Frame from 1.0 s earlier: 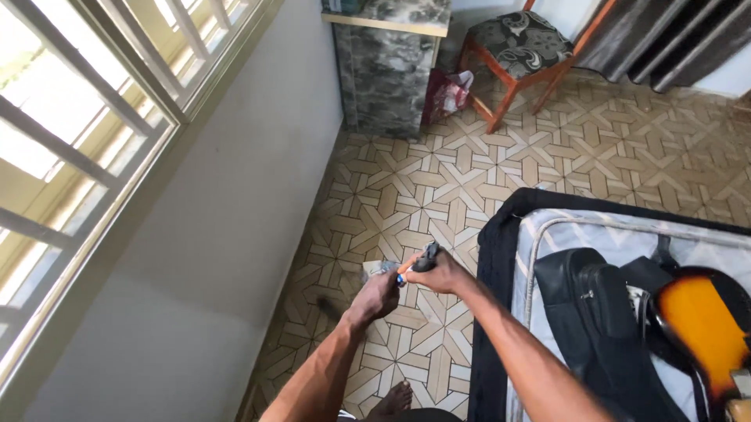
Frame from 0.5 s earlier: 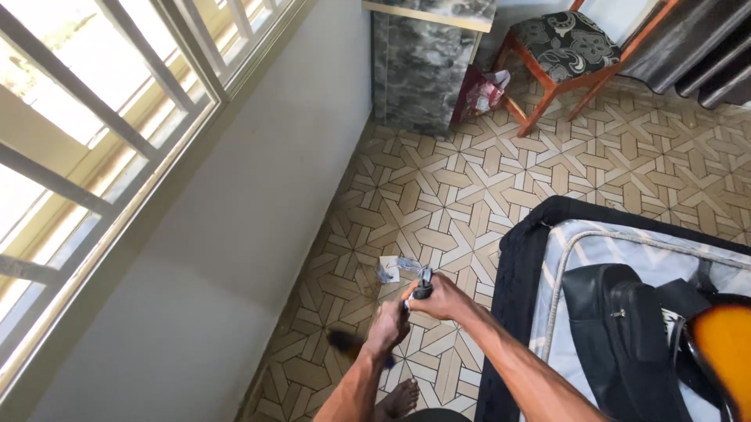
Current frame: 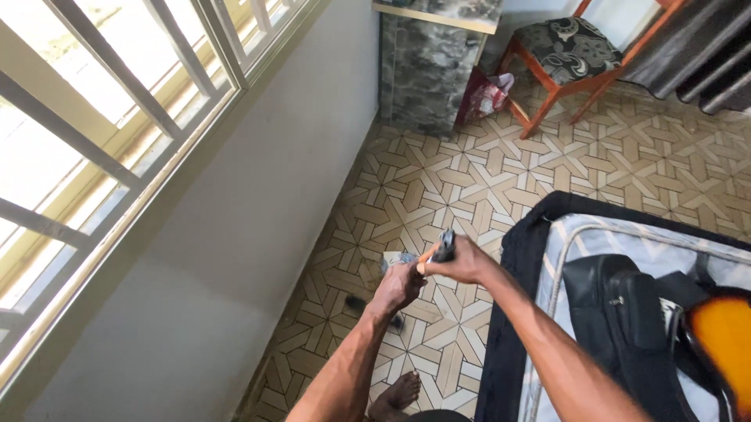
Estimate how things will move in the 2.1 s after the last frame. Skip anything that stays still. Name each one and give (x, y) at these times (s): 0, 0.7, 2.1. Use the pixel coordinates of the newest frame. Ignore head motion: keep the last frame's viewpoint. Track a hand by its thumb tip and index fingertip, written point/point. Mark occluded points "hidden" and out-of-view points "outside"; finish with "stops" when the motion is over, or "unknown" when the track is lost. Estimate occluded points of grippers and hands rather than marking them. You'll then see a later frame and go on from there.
broom with orange handle: (420, 265) (463, 299) (502, 254)
left hand: (417, 278)/(420, 273) (466, 307)/(463, 303) (513, 249)/(511, 241)
right hand: (422, 269)/(422, 261) (468, 293)/(476, 294) (495, 227)/(499, 219)

